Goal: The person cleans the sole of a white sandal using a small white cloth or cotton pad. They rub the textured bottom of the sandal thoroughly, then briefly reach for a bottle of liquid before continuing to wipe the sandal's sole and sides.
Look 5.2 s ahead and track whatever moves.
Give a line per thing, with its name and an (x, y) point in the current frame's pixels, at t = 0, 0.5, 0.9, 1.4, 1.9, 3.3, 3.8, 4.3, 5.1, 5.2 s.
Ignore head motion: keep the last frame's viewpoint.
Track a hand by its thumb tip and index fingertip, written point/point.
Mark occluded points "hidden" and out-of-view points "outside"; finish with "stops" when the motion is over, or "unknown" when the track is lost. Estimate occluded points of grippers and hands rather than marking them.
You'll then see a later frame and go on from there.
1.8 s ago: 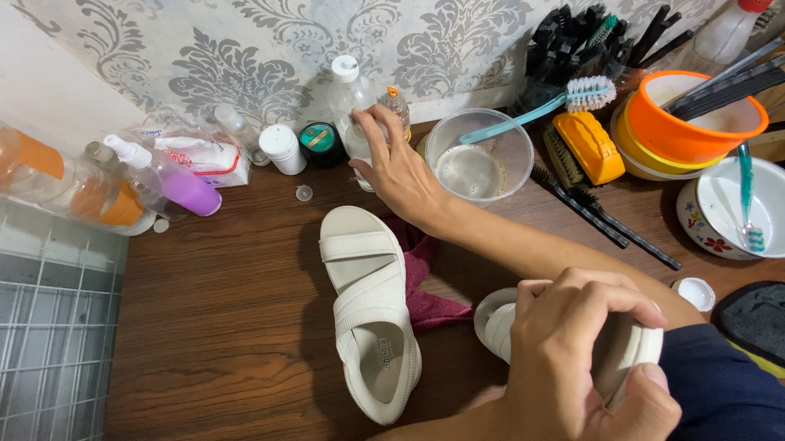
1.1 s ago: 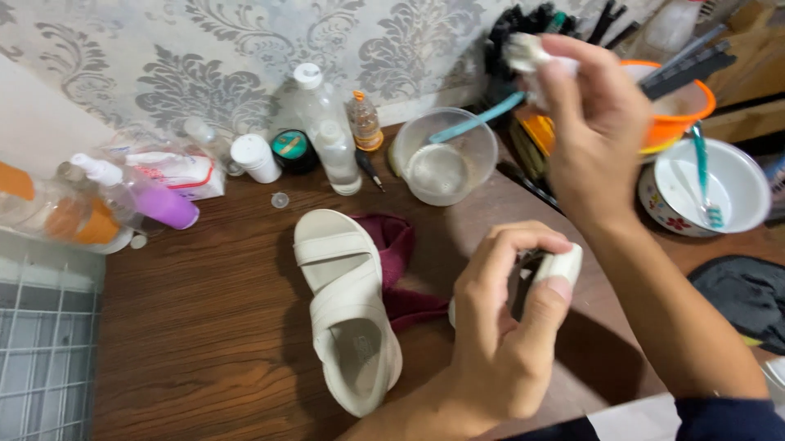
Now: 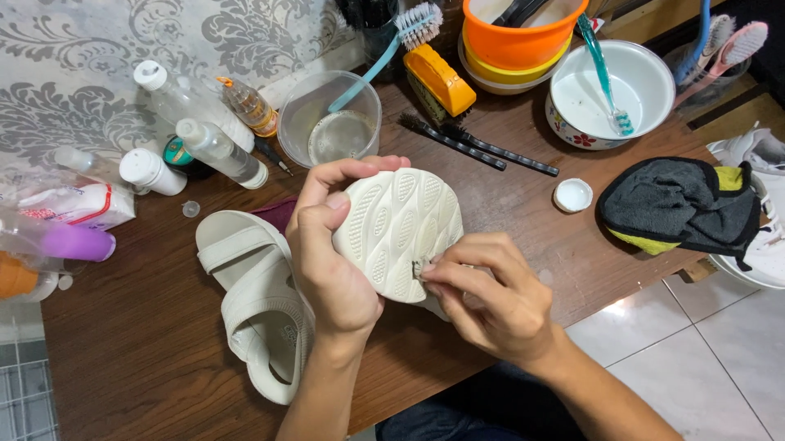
white sandal with textured sole: (402, 240) (407, 239) (409, 238) (412, 232) (419, 235) (421, 225) (424, 243) (416, 246) (413, 238) (413, 238)
small white cotton pad: (429, 272) (423, 269) (413, 286) (453, 275) (428, 278) (426, 292) (481, 231) (449, 241) (454, 224) (449, 227)
left hand: (339, 206)/(376, 176) (345, 199)/(382, 170) (342, 191)/(383, 167) (347, 182)/(383, 160) (357, 182)/(395, 161) (370, 187)/(399, 168) (365, 194)/(402, 174) (359, 203)/(392, 180) (359, 188)/(394, 165) (359, 187)/(393, 163)
right hand: (435, 277)/(429, 267) (441, 278)/(431, 254) (460, 309)/(421, 281) (463, 289)/(453, 266) (462, 292)/(433, 271) (429, 288)/(409, 274) (472, 234)/(474, 220) (450, 244)/(442, 230) (448, 219)/(453, 209) (446, 223)/(448, 212)

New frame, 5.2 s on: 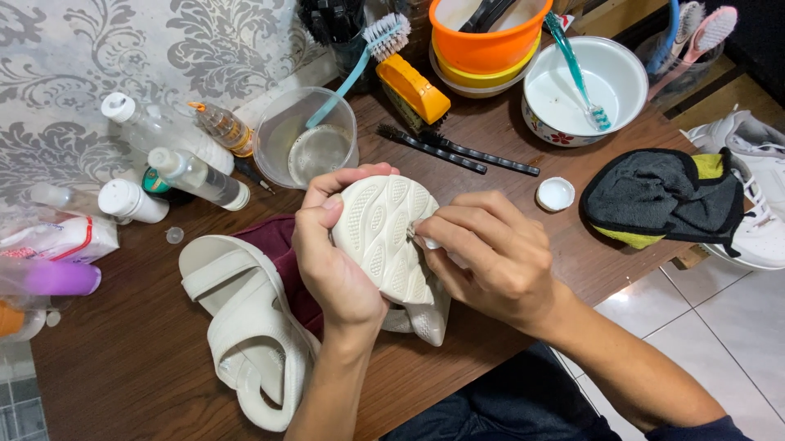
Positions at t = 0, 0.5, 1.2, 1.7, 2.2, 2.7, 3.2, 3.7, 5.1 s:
white sandal with textured sole: (390, 252) (390, 253) (405, 275) (414, 270) (413, 280) (428, 285) (427, 272) (436, 281) (418, 266)
small white cotton pad: (426, 239) (431, 255) (454, 244) (465, 253) (457, 269) (488, 213) (468, 232) (479, 212) (475, 271)
left hand: (331, 205)/(365, 178) (333, 209)/(366, 181) (355, 249)/(384, 211) (390, 240)/(406, 199) (366, 279)/(401, 224) (383, 282)/(414, 229) (369, 265)/(407, 218) (388, 283)/(420, 228) (355, 254)/(393, 208)
right hand: (422, 235)/(423, 224) (418, 247)/(419, 244) (439, 244)/(440, 240) (457, 252)/(458, 241) (456, 264)/(452, 252) (483, 205)/(476, 202) (471, 231)/(468, 228) (475, 210)/(471, 203) (452, 263)/(452, 256)

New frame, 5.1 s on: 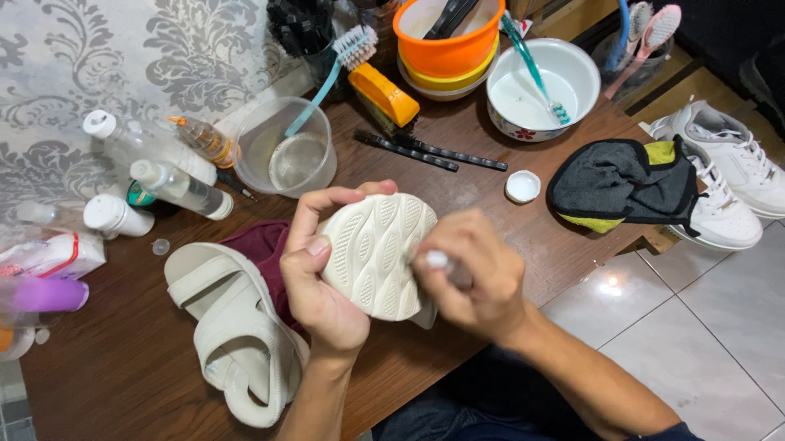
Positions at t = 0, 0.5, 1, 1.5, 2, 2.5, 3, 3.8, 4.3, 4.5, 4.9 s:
white sandal with textured sole: (383, 257) (380, 255) (378, 258) (380, 263) (386, 261) (385, 264) (380, 259) (375, 258) (380, 270) (383, 276) (371, 316)
small white cotton pad: (442, 262) (425, 292) (430, 292) (445, 257) (452, 238) (455, 252) (451, 225) (451, 226) (454, 224) (456, 227) (466, 290)
left hand: (322, 248)/(358, 205) (322, 247)/(356, 200) (325, 252)/(357, 207) (328, 257)/(361, 211) (335, 260)/(366, 213) (332, 262)/(365, 215) (317, 253)/(355, 208) (307, 236)/(350, 201) (318, 260)/(360, 217) (324, 268)/(367, 224) (302, 343)/(366, 297)
right hand: (419, 256)/(420, 249) (410, 290)/(411, 275) (406, 286)/(407, 276) (424, 249)/(422, 244) (432, 225)/(436, 224) (436, 238)/(439, 239) (434, 214)/(435, 215) (434, 218)/(432, 218) (440, 220)/(432, 217) (447, 223)/(436, 224) (455, 293)/(450, 286)

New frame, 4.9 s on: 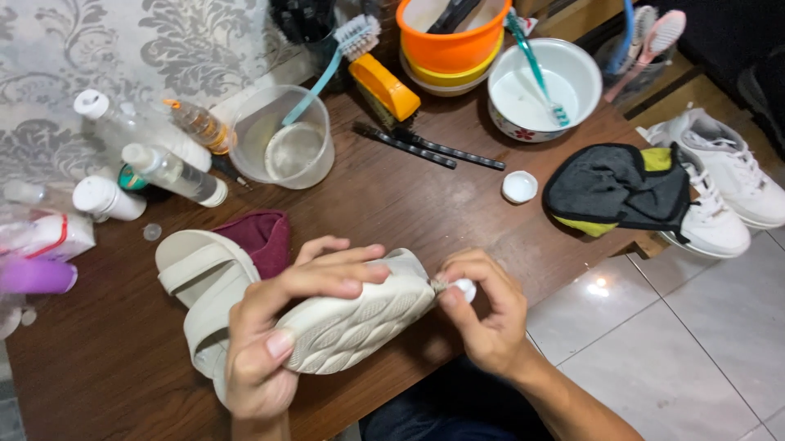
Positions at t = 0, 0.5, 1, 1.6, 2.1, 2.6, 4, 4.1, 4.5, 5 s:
white sandal with textured sole: (362, 314) (360, 310) (369, 313) (380, 325) (403, 359) (414, 356) (355, 296) (360, 298) (372, 296) (383, 293)
small white cotton pad: (457, 289) (441, 325) (442, 324) (462, 337) (495, 366) (493, 370) (416, 264) (410, 267) (408, 266) (404, 263)
left hand: (291, 339)/(358, 294) (338, 329)/(330, 324) (369, 328)/(359, 327) (405, 334)/(394, 337) (454, 387)/(400, 333) (460, 372)/(413, 346) (335, 255)/(306, 191) (343, 258)/(315, 185) (351, 228)/(349, 178) (365, 212)/(364, 181)
right hand: (446, 291)/(442, 284) (431, 323)/(425, 314) (429, 322)/(419, 316) (441, 337)/(433, 324) (479, 368)/(468, 353) (477, 370)/(462, 353) (399, 261)/(399, 258) (396, 266)/(393, 261) (398, 265)/(392, 260) (389, 259)/(384, 255)

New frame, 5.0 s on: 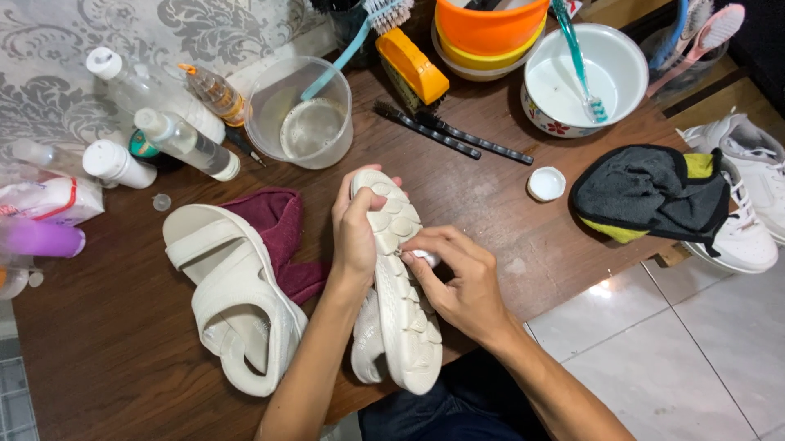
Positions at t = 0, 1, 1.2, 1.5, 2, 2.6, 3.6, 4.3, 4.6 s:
white sandal with textured sole: (395, 284) (412, 288) (416, 290) (415, 290) (414, 291) (414, 293) (416, 296) stops
small white cotton pad: (421, 256) (431, 256) (430, 258) (432, 259) (432, 264) (427, 268) (447, 271) (458, 303) (412, 297)
left hand: (383, 199)/(383, 166) (378, 185)/(390, 171) (377, 186)/(393, 174) (380, 186)/(396, 174) (381, 186)/(395, 175) (377, 188)/(394, 175) (369, 192)/(406, 173) (375, 202)/(417, 174) (382, 206)/(413, 173)
right hand: (406, 250)/(400, 247) (411, 255)/(414, 254) (410, 255)/(412, 253) (412, 255)/(414, 253) (413, 258)/(415, 259) (411, 259)/(414, 262) (430, 273)/(437, 262) (448, 300)/(447, 290) (424, 305)/(421, 295)

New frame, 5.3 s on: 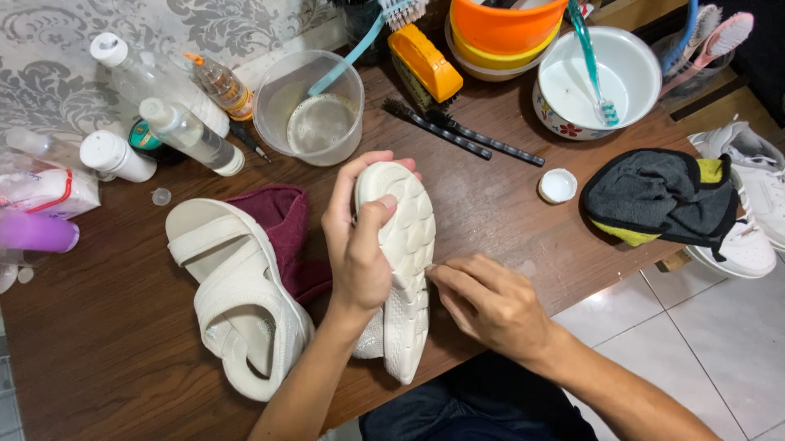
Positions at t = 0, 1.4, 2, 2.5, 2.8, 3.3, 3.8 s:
white sandal with textured sole: (399, 269) (395, 282) (384, 267) (397, 255) (397, 253) stops
small white cotton pad: (429, 269) (469, 263) (393, 284) (413, 285) (433, 281) (438, 283) (432, 288)
left hand: (387, 200)/(391, 161) (373, 345)/(329, 280) (369, 345)/(333, 321) (408, 313)/(382, 274) (410, 312)/(404, 268) (408, 310)/(408, 268) (410, 307)/(406, 274)
right hand: (435, 281)/(432, 269) (458, 259)/(457, 248) (402, 289)/(396, 279) (417, 287)/(414, 280) (416, 282)/(424, 268) (420, 285)/(426, 273) (420, 285)/(417, 278)

